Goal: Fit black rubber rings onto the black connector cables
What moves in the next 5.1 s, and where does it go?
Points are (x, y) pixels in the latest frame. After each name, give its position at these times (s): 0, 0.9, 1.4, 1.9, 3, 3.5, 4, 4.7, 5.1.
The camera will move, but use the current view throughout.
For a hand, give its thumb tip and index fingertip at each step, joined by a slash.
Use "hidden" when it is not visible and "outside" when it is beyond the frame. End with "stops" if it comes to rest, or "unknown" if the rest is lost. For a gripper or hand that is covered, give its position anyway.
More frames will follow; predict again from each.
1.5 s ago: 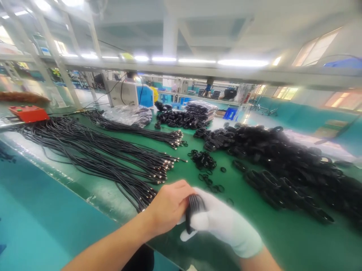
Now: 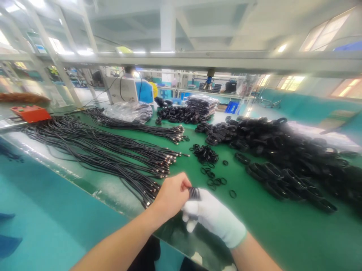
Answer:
black connector cable: (193, 199) (219, 177) hidden hidden (216, 190) (208, 194) (200, 184) (196, 184) (194, 185)
black rubber ring: hidden (197, 178) (199, 190) (199, 192) (202, 193) (203, 189) hidden hidden hidden
left hand: (188, 190)/(190, 190) (201, 171)/(198, 176) (190, 181)/(192, 188) (196, 202)/(200, 194) (197, 189)/(197, 193) (206, 186)/(214, 178) (195, 170)/(199, 169) (195, 185)/(193, 188) (187, 183)/(192, 181)
right hand: (181, 206)/(179, 201) (207, 172)/(210, 169) unknown

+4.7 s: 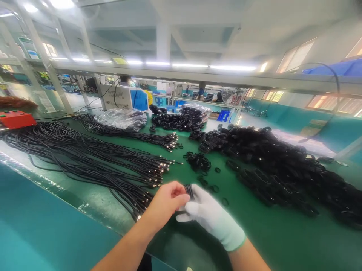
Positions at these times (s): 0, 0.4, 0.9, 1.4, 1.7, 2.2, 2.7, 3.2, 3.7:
black connector cable: (188, 193) (186, 195) (188, 197) (188, 196) (194, 190) (267, 170) hidden hidden hidden
left hand: (188, 195)/(186, 198) (180, 193)/(185, 191) (179, 188)/(187, 185) (184, 190)/(189, 182) (179, 173)/(180, 170) (180, 178)/(179, 179) (159, 179)/(159, 178) (128, 172)/(129, 168) (146, 161)/(149, 165)
right hand: (187, 204)/(184, 194) (184, 207)/(180, 194) (187, 202)/(180, 190) (196, 182)/(181, 189) (189, 195)/(187, 185) (265, 173)/(271, 164) (196, 190)/(201, 176) (186, 197)/(188, 187) (201, 181)/(191, 179)

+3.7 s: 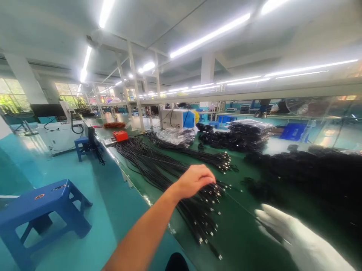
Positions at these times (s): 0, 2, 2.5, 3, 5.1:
black connector cable: (229, 194) (297, 261) (308, 250) outside (284, 261)
left hand: (213, 177)/(215, 182) (280, 217)/(277, 223) (255, 253)/(255, 264) (274, 228)/(275, 236) (245, 223)/(245, 237)
right hand: (287, 219)/(265, 211) (301, 257)/(259, 240) (325, 222)/(297, 207) outside/(268, 242) (296, 242)/(266, 220)

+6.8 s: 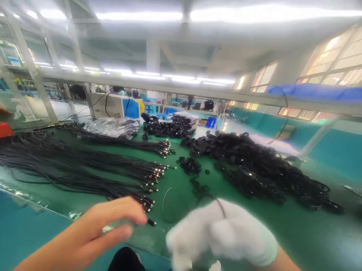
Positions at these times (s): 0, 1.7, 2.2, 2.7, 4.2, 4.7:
black connector cable: (221, 208) (238, 188) (210, 204) (242, 209) (216, 206) (200, 241)
right hand: (207, 218)/(177, 226) (246, 167)/(238, 163) (217, 191)/(193, 193) (240, 189)/(216, 180) (217, 190)/(204, 186) (209, 238)/(196, 230)

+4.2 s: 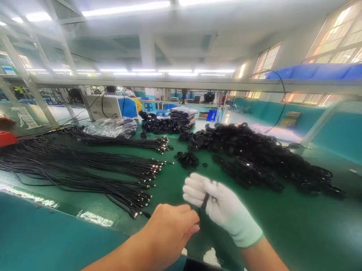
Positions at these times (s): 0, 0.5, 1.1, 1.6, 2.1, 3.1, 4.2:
black connector cable: (205, 200) (187, 235) (200, 200) (186, 219) (185, 229) (187, 239) (181, 247)
left hand: (193, 221)/(189, 231) (185, 203)/(183, 207) (174, 222)/(179, 228) (177, 221)/(175, 223) unknown
right hand: (205, 185)/(195, 182) (191, 233)/(184, 225) (199, 185)/(190, 178) (182, 212)/(173, 207) (184, 211)/(173, 201) (182, 229)/(171, 234) outside

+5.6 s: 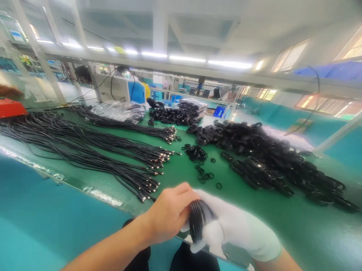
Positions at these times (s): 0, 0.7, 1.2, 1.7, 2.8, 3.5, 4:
black connector cable: (198, 219) (201, 205) (196, 207) (197, 203) (229, 178) (221, 188) (208, 185)
black rubber ring: hidden hidden hidden hidden (203, 173) (205, 193) (199, 186)
left hand: (188, 206)/(202, 207) (193, 201)/(196, 190) (187, 197)/(191, 191) (187, 192)/(194, 192) (203, 174)/(202, 178) (199, 184)/(197, 190) (195, 196)/(203, 178)
right hand: (195, 241)/(184, 210) (194, 210)/(187, 211) (188, 208)/(184, 210) (190, 207)/(186, 207) (225, 173)/(218, 170) (225, 201)/(208, 189) (201, 193)/(197, 174)

